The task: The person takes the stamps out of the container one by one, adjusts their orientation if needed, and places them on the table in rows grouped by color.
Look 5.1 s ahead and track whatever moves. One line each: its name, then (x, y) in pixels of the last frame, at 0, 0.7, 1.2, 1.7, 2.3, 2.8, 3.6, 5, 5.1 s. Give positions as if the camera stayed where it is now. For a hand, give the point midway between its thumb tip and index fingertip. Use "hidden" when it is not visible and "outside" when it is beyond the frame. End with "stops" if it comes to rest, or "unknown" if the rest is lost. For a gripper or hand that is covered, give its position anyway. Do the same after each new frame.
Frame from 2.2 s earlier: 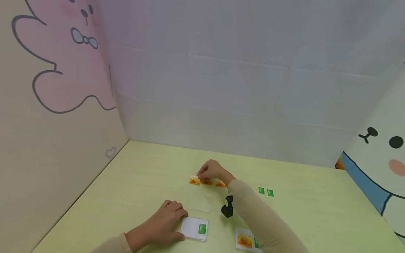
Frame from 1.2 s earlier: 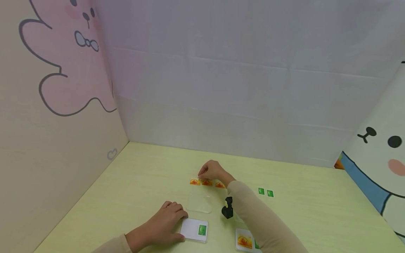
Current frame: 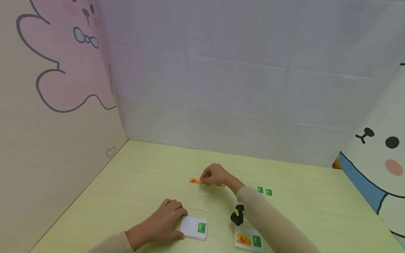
right hand: (200, 182) (200, 188) (202, 192) (204, 195) (204, 200) (204, 205) (204, 209) (203, 218) (203, 218)

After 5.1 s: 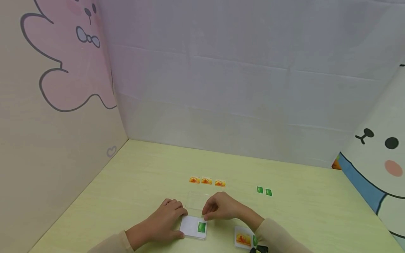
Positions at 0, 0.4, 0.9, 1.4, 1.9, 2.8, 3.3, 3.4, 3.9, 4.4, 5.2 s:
right hand: (203, 217) (202, 219) (201, 219) (201, 222) (200, 226) (200, 225) (201, 224) (201, 223) (202, 221) (202, 220) (205, 216)

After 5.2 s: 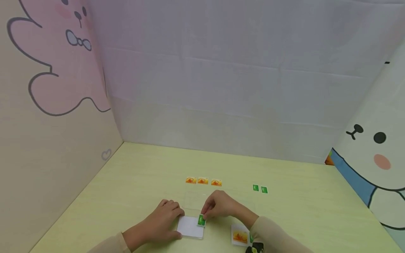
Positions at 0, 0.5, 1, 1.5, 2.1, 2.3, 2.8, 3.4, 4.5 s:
green stamp: (202, 221) (202, 220) (204, 219) (204, 218) (207, 217) (208, 216) (210, 216) (213, 215) (218, 214)
right hand: (202, 217) (203, 215) (204, 216) (205, 213) (207, 213) (208, 213) (210, 212) (213, 211) (220, 210)

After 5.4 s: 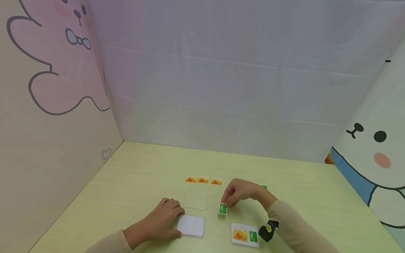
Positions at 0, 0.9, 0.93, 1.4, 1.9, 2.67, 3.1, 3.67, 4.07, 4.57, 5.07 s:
green stamp: (223, 209) (227, 208) (227, 208) (228, 206) (229, 206) (231, 205) (232, 205) (233, 202) (234, 202) stops
right hand: (225, 205) (228, 204) (228, 204) (228, 203) (229, 202) (231, 202) (233, 201) (233, 199) (234, 197) stops

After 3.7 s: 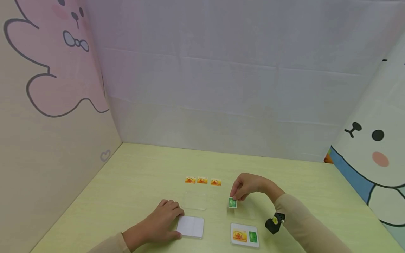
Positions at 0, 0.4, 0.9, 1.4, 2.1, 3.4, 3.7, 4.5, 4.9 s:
green stamp: (232, 202) (233, 202) (233, 201) (234, 199) (235, 197) (238, 195) (238, 195) stops
right hand: (233, 199) (233, 198) (234, 197) (234, 196) (235, 193) (237, 192) (237, 191) (239, 191) (240, 190)

